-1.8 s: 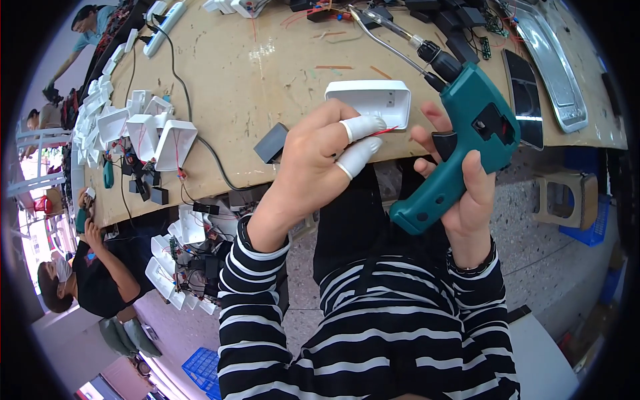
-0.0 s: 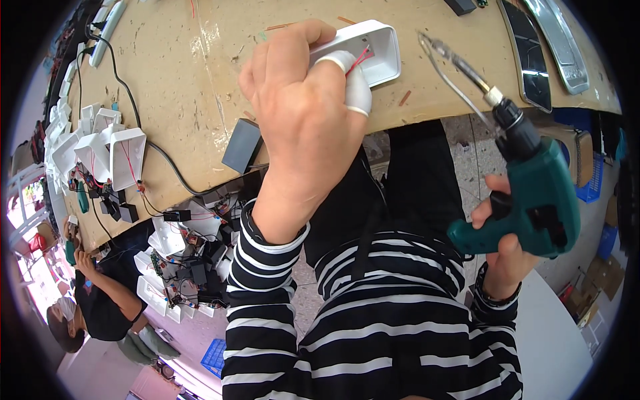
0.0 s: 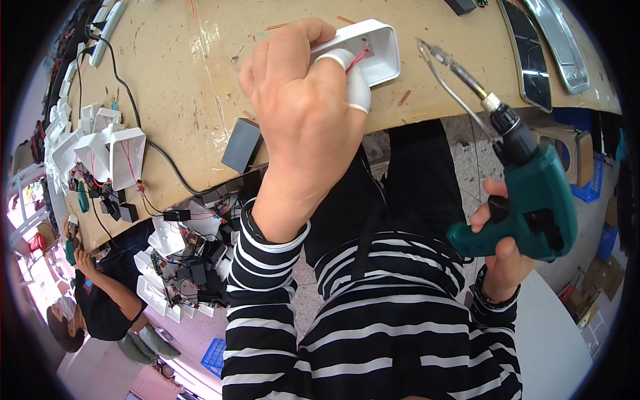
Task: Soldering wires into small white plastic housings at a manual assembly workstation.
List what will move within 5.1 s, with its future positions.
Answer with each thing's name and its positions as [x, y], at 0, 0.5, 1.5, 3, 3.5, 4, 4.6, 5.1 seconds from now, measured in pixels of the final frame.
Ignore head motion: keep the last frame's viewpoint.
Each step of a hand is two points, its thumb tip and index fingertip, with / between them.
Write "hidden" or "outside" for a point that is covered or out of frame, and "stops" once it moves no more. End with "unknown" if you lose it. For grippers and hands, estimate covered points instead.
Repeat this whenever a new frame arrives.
teal soldering gun: [529, 188] [504, 183] [494, 161] [497, 158] [496, 158] [505, 167] [515, 180] [532, 189]
white plastic housing: [358, 56] [360, 56] hidden [359, 57] [357, 58] [359, 57] [356, 57] [345, 60]
left hand: [347, 75]/[337, 73] [353, 69]/[346, 54] unknown
right hand: [509, 245]/[514, 166] [481, 236]/[493, 165] [465, 215]/[484, 149] [462, 219]/[489, 151] [462, 219]/[488, 151] [464, 225]/[495, 159] [478, 240]/[502, 162] [500, 245]/[522, 166]

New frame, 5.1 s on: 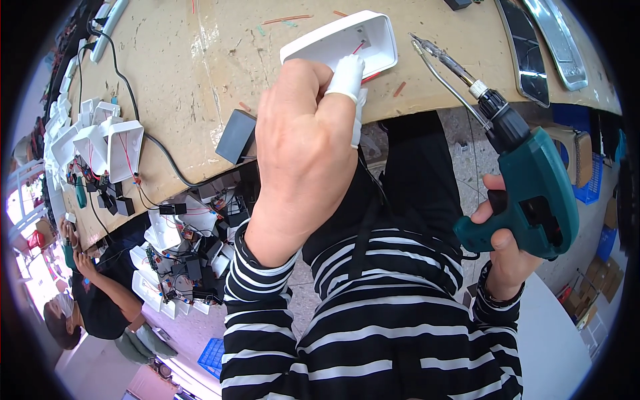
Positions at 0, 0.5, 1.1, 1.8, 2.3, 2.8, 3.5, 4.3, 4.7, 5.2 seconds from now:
teal soldering gun: [531, 180] [535, 182] [521, 182] [503, 161] [497, 144] [496, 140] [496, 142] [499, 148] stops
white plastic housing: [340, 49] [342, 48] [352, 44] stops
thin red wires: [358, 49] [354, 54] [358, 45] [356, 39] stops
left hand: [341, 110]/[348, 84] [342, 98]/[349, 82] [346, 62]/[337, 52] [351, 54]/[348, 41] [350, 52]/[345, 41] [350, 52]/[345, 42] [350, 52]/[343, 44] [364, 36]/[357, 30] [370, 43]/[366, 37] [348, 50]/[341, 45]
right hand: [500, 236]/[521, 158] [505, 238]/[528, 160] [489, 237]/[506, 162] [465, 220]/[477, 159] [460, 200]/[481, 138] [461, 193]/[481, 143] [461, 201]/[483, 142] [460, 208]/[489, 136] [459, 196]/[479, 150] [458, 205]/[486, 136]

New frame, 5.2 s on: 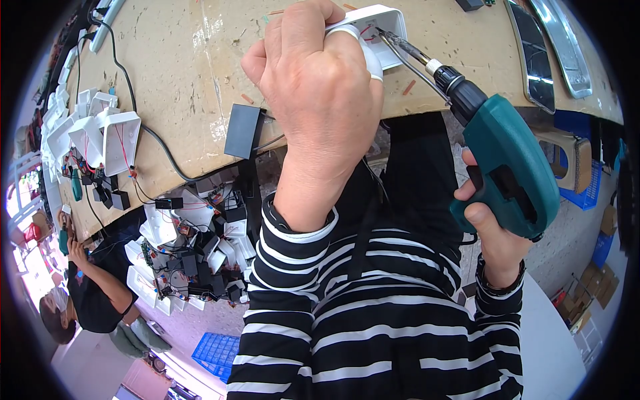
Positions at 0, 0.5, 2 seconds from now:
teal soldering gun: [504, 154] [501, 150] [545, 174]
white plastic housing: [367, 38] [366, 38] [324, 26]
thin red wires: [366, 32] [366, 32] [322, 19]
left hand: [358, 46]/[352, 40] [358, 42]/[355, 34] [327, 66]/[276, 13]
right hand: [462, 209]/[493, 141] [464, 202]/[490, 149] [519, 215]/[537, 158]

